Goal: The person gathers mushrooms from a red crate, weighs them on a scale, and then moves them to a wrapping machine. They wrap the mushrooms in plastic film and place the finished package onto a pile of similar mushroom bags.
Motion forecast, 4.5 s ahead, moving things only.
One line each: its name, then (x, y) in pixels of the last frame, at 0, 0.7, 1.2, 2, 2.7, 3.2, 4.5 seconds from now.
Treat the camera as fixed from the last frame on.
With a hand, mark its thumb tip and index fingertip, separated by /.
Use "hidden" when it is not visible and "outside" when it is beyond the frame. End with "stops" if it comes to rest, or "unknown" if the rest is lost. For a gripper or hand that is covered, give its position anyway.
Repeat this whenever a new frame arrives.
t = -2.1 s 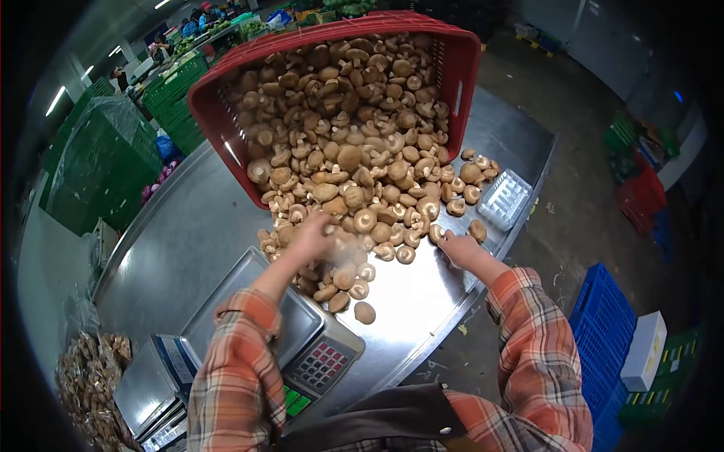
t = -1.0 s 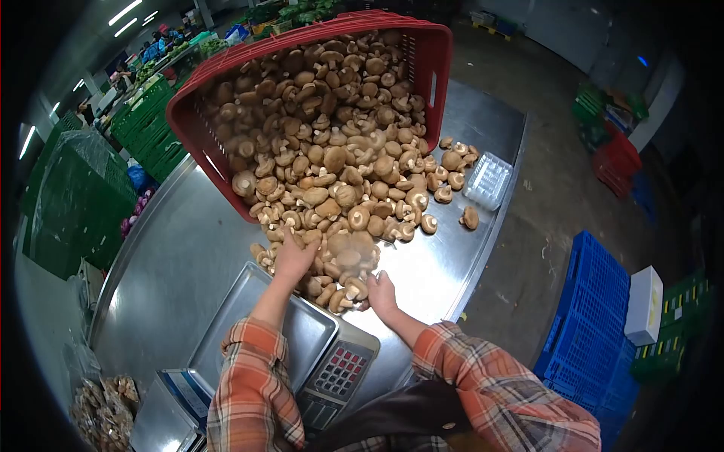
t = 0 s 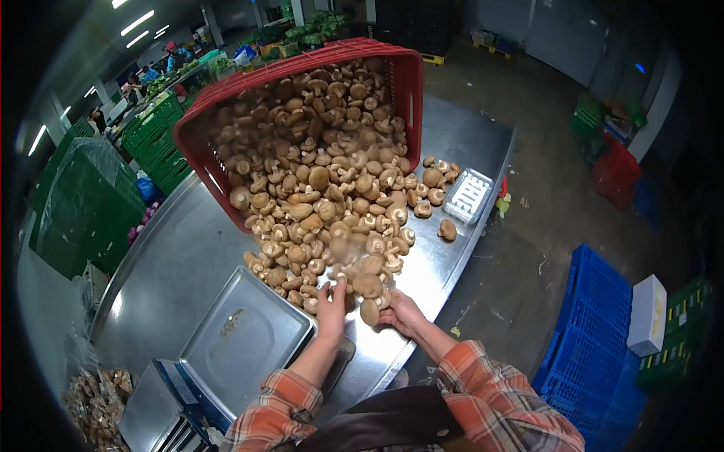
clear plastic tray of mushrooms: (364, 284) (245, 346) (237, 345) (227, 359) (234, 337) (223, 352) (138, 438)
left hand: (340, 283)/(331, 284) (211, 335)/(217, 336) (210, 343)/(215, 334) (185, 380)/(175, 365) (253, 372)/(218, 330) (201, 370)/(195, 350) outside
right hand: (382, 295)/(375, 294) (257, 373)/(257, 375) (236, 354)/(222, 341) (343, 333)/(346, 316) (249, 310)/(254, 293) (258, 328)/(261, 321) outside

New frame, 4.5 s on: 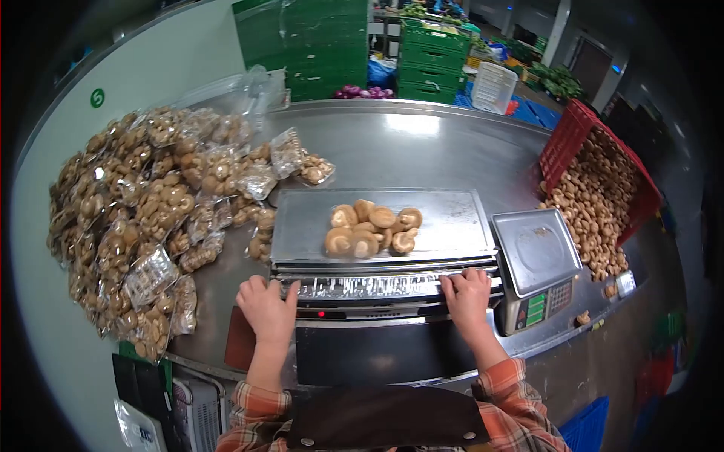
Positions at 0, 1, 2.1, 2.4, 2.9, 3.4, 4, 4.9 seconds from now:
clear plastic tray of mushrooms: (372, 229) (374, 220) (378, 353) (389, 380) (378, 395) (306, 361) hidden hidden
sheet of clear plastic film: (368, 286) (375, 204) (377, 337) (391, 367) (376, 390) (304, 358) hidden hidden
left hand: (294, 286)/(278, 289) (333, 194)/(330, 194) (314, 367)/(311, 361) (343, 413)/(348, 395) (384, 366)/(416, 367) (270, 350)/(282, 350) (231, 221)/(262, 223) (600, 303)/(594, 306)
right hand: (444, 280)/(452, 284) (415, 199)/(412, 200) (429, 337)/(434, 342) (433, 306)/(430, 312) (372, 404)/(360, 396) (352, 350)/(347, 342) (362, 344)/(361, 346) (595, 302)/(595, 306)

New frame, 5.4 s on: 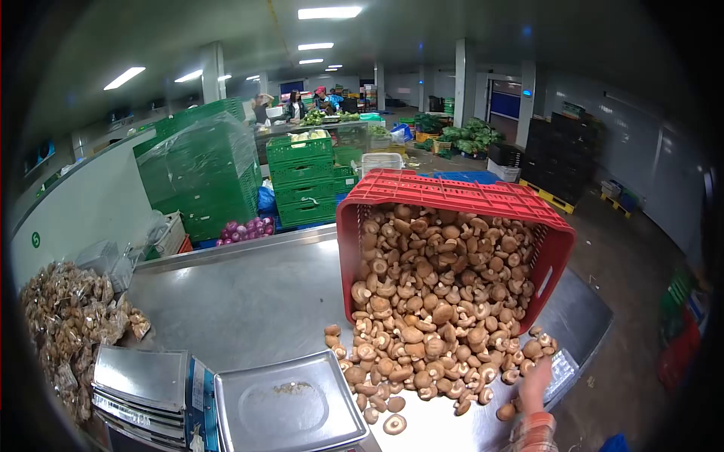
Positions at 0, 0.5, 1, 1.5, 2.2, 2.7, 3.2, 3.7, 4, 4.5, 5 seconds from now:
clear plastic tray of mushrooms: (557, 371) (553, 372) outside (535, 437) (518, 421) (475, 378) (475, 379) (473, 402) (408, 432) (283, 421) (294, 413)

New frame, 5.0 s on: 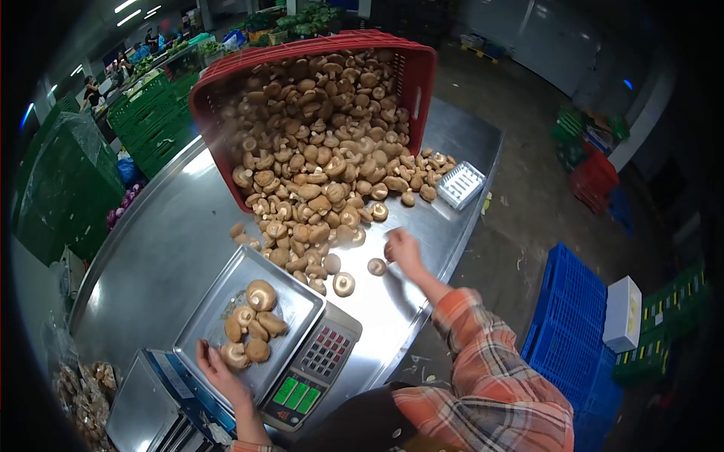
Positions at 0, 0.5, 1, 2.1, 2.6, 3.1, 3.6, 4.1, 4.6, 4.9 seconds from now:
clear plastic tray of mushrooms: (251, 324) (250, 322) (248, 327) (245, 336) (245, 336) (224, 359) (134, 439) stops
sheet of clear plastic film: hidden hidden hidden hidden hidden outside outside outside hidden (108, 429)
brown shiitake mushroom: hidden hidden (300, 285) (275, 307) (275, 307) hidden hidden hidden hidden hidden
left hand: (218, 349)/(206, 338) (223, 346)/(208, 339) (216, 352)/(207, 343) (200, 421)/(190, 408) (226, 398)/(211, 385) (214, 394)/(192, 375) outside/(116, 441) outside unknown
right hand: (390, 237)/(388, 236) (423, 187)/(421, 180) (306, 288)/(296, 266) (348, 295)/(351, 287) (304, 283)/(302, 282) (243, 327)/(250, 325) (139, 428)/(143, 425) outside outside (100, 390)/(103, 390)

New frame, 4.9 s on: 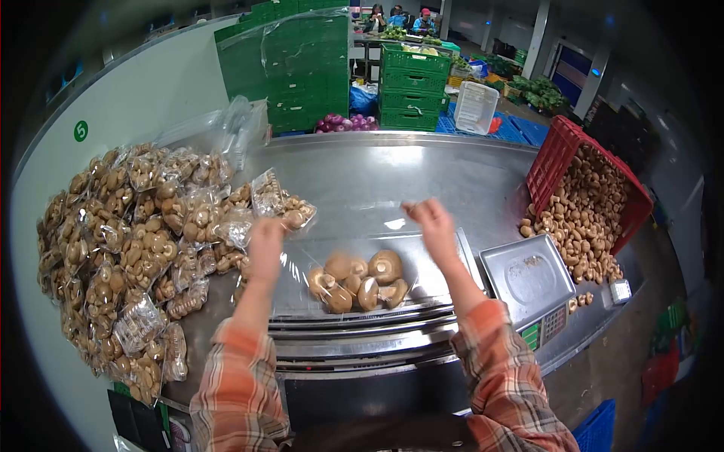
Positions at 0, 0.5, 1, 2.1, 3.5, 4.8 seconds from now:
clear plastic tray of mushrooms: (227, 358) (227, 358) (227, 358) (227, 358) (235, 349) (138, 248)
clear plastic tray of mushrooms: (358, 281) (357, 284) (372, 391) outside (321, 391) (46, 278)
sheet of clear plastic film: (345, 249) (357, 284) (368, 379) (384, 450) (314, 395) (47, 278)
left hand: (281, 229)/(285, 234) (307, 272)/(309, 278) (313, 382)/(313, 396) (392, 421)/(416, 420) (199, 350)/(204, 353) (45, 303)/(46, 299)
right hand: (420, 216)/(417, 220) (406, 274)/(405, 281) (421, 382)/(425, 390) (401, 400)/(379, 404) (361, 393)/(347, 385) (146, 355)/(153, 353)

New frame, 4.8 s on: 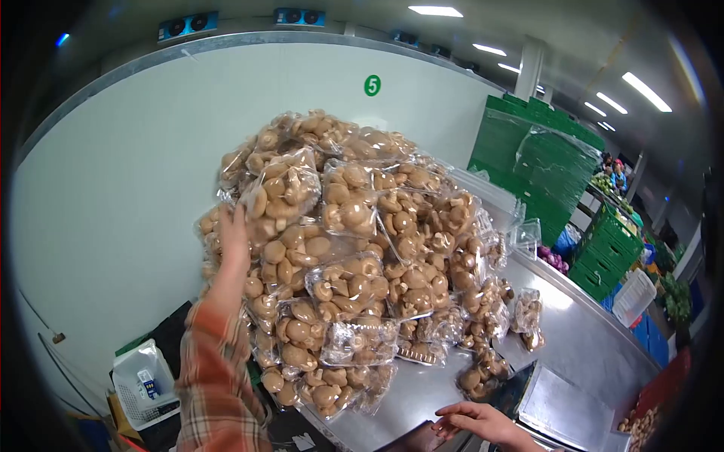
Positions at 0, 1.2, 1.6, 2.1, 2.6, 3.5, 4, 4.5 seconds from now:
clear plastic tray of mushrooms: (281, 192) (359, 206) (359, 206) (359, 206) hidden hidden hidden hidden
film-wrapped mushroom package: hidden (460, 316) (466, 314) (478, 289) hidden hidden hidden hidden
left hand: (244, 209)/(242, 202) (446, 318)/(469, 303) (458, 312)/(476, 305) (452, 210)/(423, 193) (429, 233)/(438, 210) outside unknown
right hand: (450, 421)/(438, 415) outside outside outside outside unknown

